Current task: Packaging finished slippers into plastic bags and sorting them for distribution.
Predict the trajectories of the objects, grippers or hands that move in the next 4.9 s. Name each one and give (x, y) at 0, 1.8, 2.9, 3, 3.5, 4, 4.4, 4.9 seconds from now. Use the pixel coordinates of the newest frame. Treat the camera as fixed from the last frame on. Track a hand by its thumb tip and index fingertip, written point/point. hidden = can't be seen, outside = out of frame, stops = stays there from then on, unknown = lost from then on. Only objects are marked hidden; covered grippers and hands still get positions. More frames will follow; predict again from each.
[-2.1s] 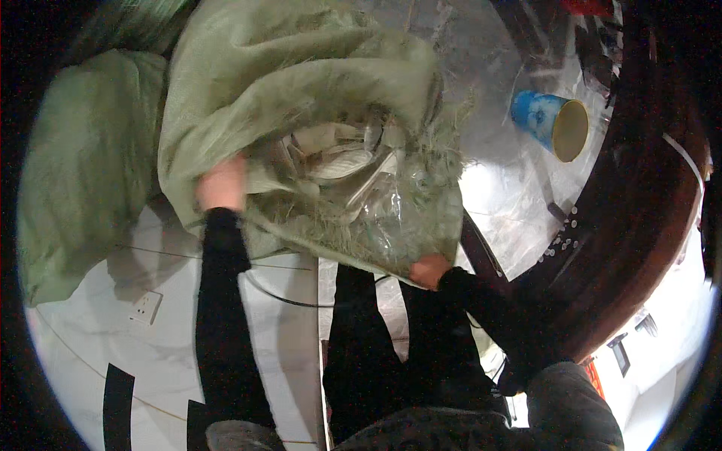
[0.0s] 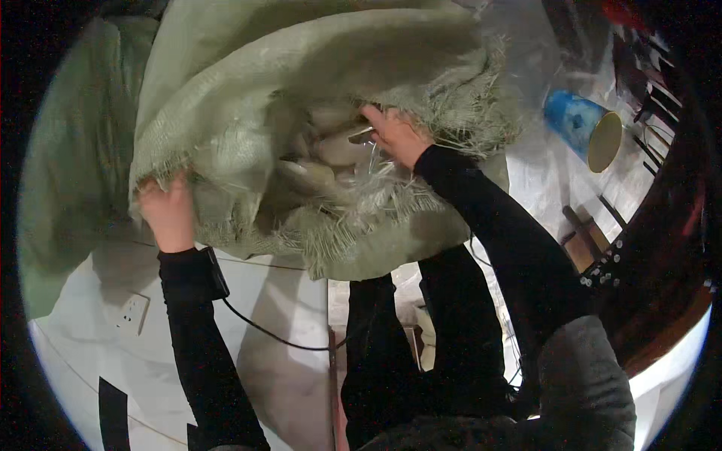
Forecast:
green woven sack: (316, 135) (555, 136) (702, 247) (702, 247) (702, 247) (702, 247) (702, 247) outside
small clear plastic bag: hidden hidden hidden hidden (693, 182) (695, 226) (657, 256) (667, 322)
left hand: (175, 174)/(167, 178) (412, 335)/(403, 242) unknown

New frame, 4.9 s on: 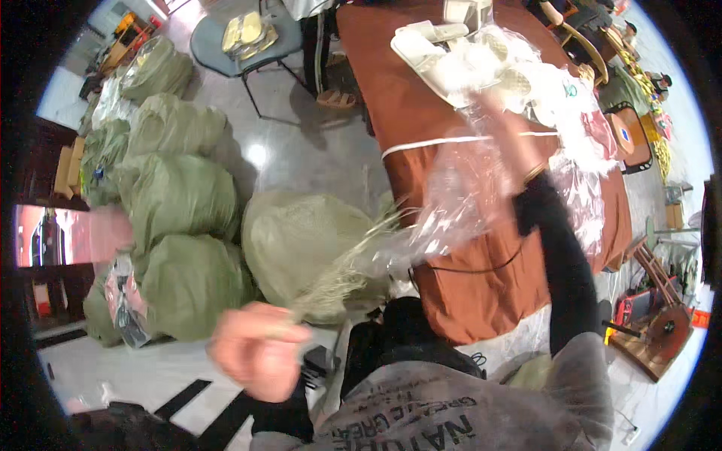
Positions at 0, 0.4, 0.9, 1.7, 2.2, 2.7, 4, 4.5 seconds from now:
green woven sack: (314, 254) (314, 278) (332, 302) (330, 257) (307, 248) (322, 245) (298, 316) (305, 333)
small clear plastic bag: (446, 209) (396, 297) (329, 382) (478, 233) (459, 201) stops
teal-handled scissors: (571, 91) (571, 91) (571, 91) (571, 91) (573, 90) (576, 99) (367, 272) (344, 304)
tuft of loose sack fibers: hidden hidden hidden hidden hidden hidden (332, 340) (302, 352)
left hand: (287, 337)/(296, 332) (121, 366)/(114, 348) (443, 417)/(454, 413) (349, 338)/(354, 338) (336, 354)/(335, 349) (335, 352)/(344, 356) (295, 356)/(311, 362) (256, 377)/(271, 379)
right hand: (472, 131)/(466, 97) (412, 274)/(410, 270) (366, 393)/(344, 386) (556, 194)/(552, 183) (581, 102)/(579, 100) (582, 95)/(576, 87) (372, 276)/(362, 259) (347, 306)/(331, 291)

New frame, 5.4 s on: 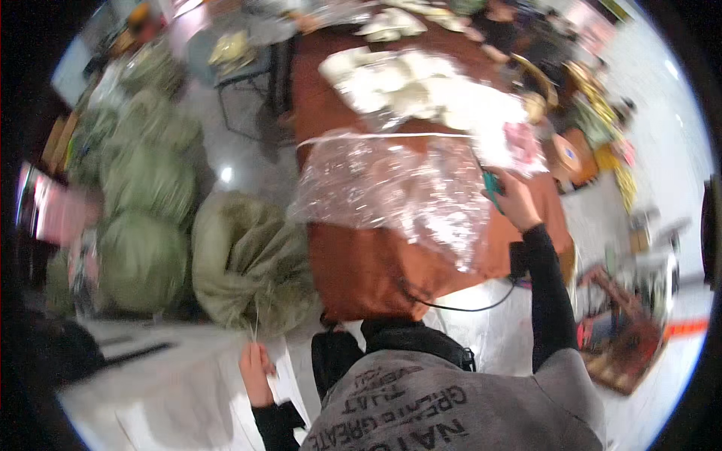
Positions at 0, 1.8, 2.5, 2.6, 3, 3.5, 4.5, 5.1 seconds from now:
small clear plastic bag: (344, 180) (344, 180) (344, 180) (344, 180) (344, 180) (344, 180) (353, 179) (361, 190)
teal-handled scissors: (491, 184) (491, 229) (491, 229) (491, 229) (491, 229) (491, 229) (491, 229) (519, 232)
open cardboard box: (564, 261) (564, 261) (544, 264) (548, 266) (540, 252) (512, 257) (545, 254) (545, 254)
tuft of loose sack fibers: (255, 333) (561, 271) (546, 275) (546, 275) hidden hidden hidden hidden
left hand: (256, 342)/(265, 352) (572, 273)/(571, 276) (552, 277)/(551, 277) (553, 278)/(552, 278) (533, 301)/(529, 301) (520, 316)/(515, 316) (399, 196)/(377, 179) (406, 227)/(404, 217)
right hand: (486, 194)/(488, 173) (575, 276)/(572, 280) (542, 295)/(540, 296) (541, 295)/(542, 295) (555, 282)/(554, 277) (539, 285)/(535, 284) (533, 233)/(529, 223) (515, 229)/(513, 213)

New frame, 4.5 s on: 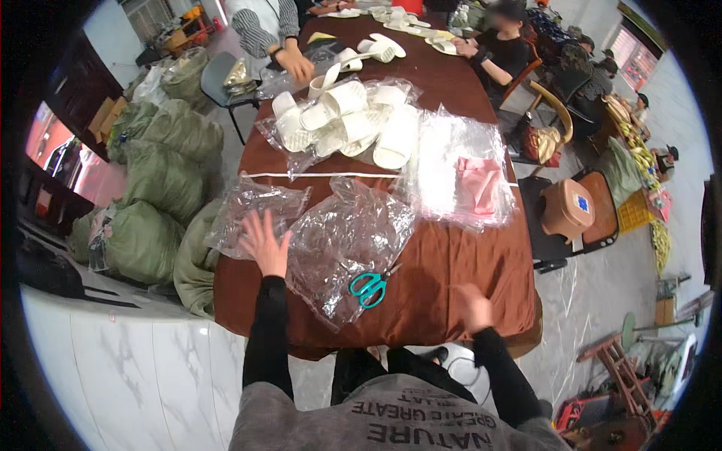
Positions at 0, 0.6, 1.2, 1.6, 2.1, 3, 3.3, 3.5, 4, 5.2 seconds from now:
small clear plastic bag: (257, 216) (263, 226) (269, 242) (270, 245) (405, 174) (436, 167) (439, 167) (439, 167) (439, 167) hidden
large clear plastic bag: (350, 248) (350, 248) (354, 282) (337, 291) (450, 156) (471, 156) (471, 152) (471, 152) (471, 152) hidden
teal-handled scissors: (370, 288) (425, 299) (427, 296) (427, 296) (427, 296) (427, 296) (422, 285) (420, 288) (428, 279) (469, 167)
pink cloth: (478, 187) (478, 187) (478, 187) (478, 187) (470, 176) (493, 202) stops
left hand: (288, 237)/(263, 220) (294, 268)/(297, 258) (318, 269)/(297, 251) (291, 295)/(278, 291) (396, 185)/(399, 183) (451, 200)/(447, 172) (436, 207)/(438, 187) (434, 215)/(434, 199) (433, 222)/(430, 209) (289, 416)/(286, 414)
right hand: (462, 301)/(457, 288) (431, 292)/(432, 273) (409, 301)/(405, 267) (386, 275)/(378, 270) (467, 171)/(462, 170) (447, 271)/(442, 261) (440, 302)/(431, 284) (439, 304)/(432, 283) (444, 293)/(437, 274) (413, 312)/(407, 303)

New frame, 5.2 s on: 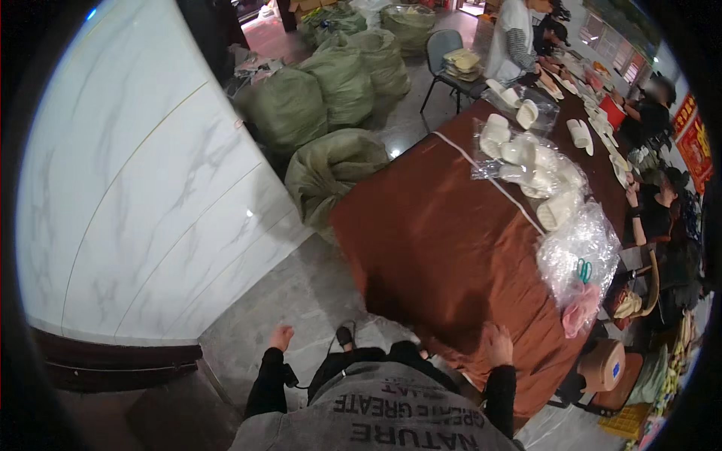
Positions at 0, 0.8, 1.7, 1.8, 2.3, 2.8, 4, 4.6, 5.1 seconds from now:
green woven sack: (329, 175) (329, 175) (341, 166) (344, 163) (345, 85) (370, 135) stops
bagged pair of white slippers: hidden hidden (375, 236) (375, 236) (375, 236) (375, 236) (371, 123) (561, 113) (560, 125)
left hand: (290, 332)/(287, 328) (277, 276)/(277, 274) (333, 214)/(319, 209) (336, 209)/(327, 209) (260, 107)/(263, 112) (339, 245)/(341, 248) (392, 88)/(393, 89) (540, 60)/(540, 48) (335, 119)/(328, 113)
right hand: (483, 333)/(485, 323) (426, 281)/(430, 281) (426, 308)/(432, 306) (427, 305)/(434, 304) (411, 250)/(416, 251) (370, 204)/(393, 196) (378, 197)/(389, 189) (423, 284)/(429, 279) (392, 212)/(403, 195)

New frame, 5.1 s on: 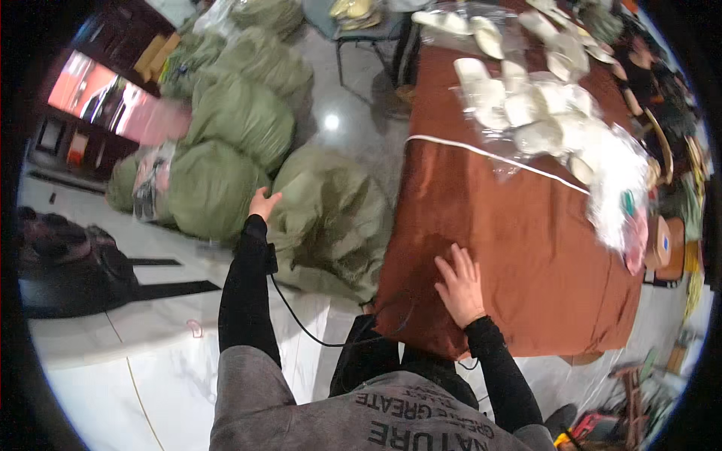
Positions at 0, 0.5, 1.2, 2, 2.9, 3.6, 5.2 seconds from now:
green woven sack: (329, 223) (324, 222) (335, 226) (315, 215) (240, 147) (615, 245) (544, 216)
left hand: (280, 194)/(264, 188) (321, 243)/(293, 233) (320, 252)/(314, 246) (286, 288)/(286, 277) (174, 254)/(155, 244) unknown
right hand: (441, 285)/(441, 260) (436, 289)/(447, 255) (438, 294)/(460, 263) (312, 233)/(310, 228) (265, 45)/(261, 4) (641, 93)/(629, 86) (676, 253)/(685, 226)

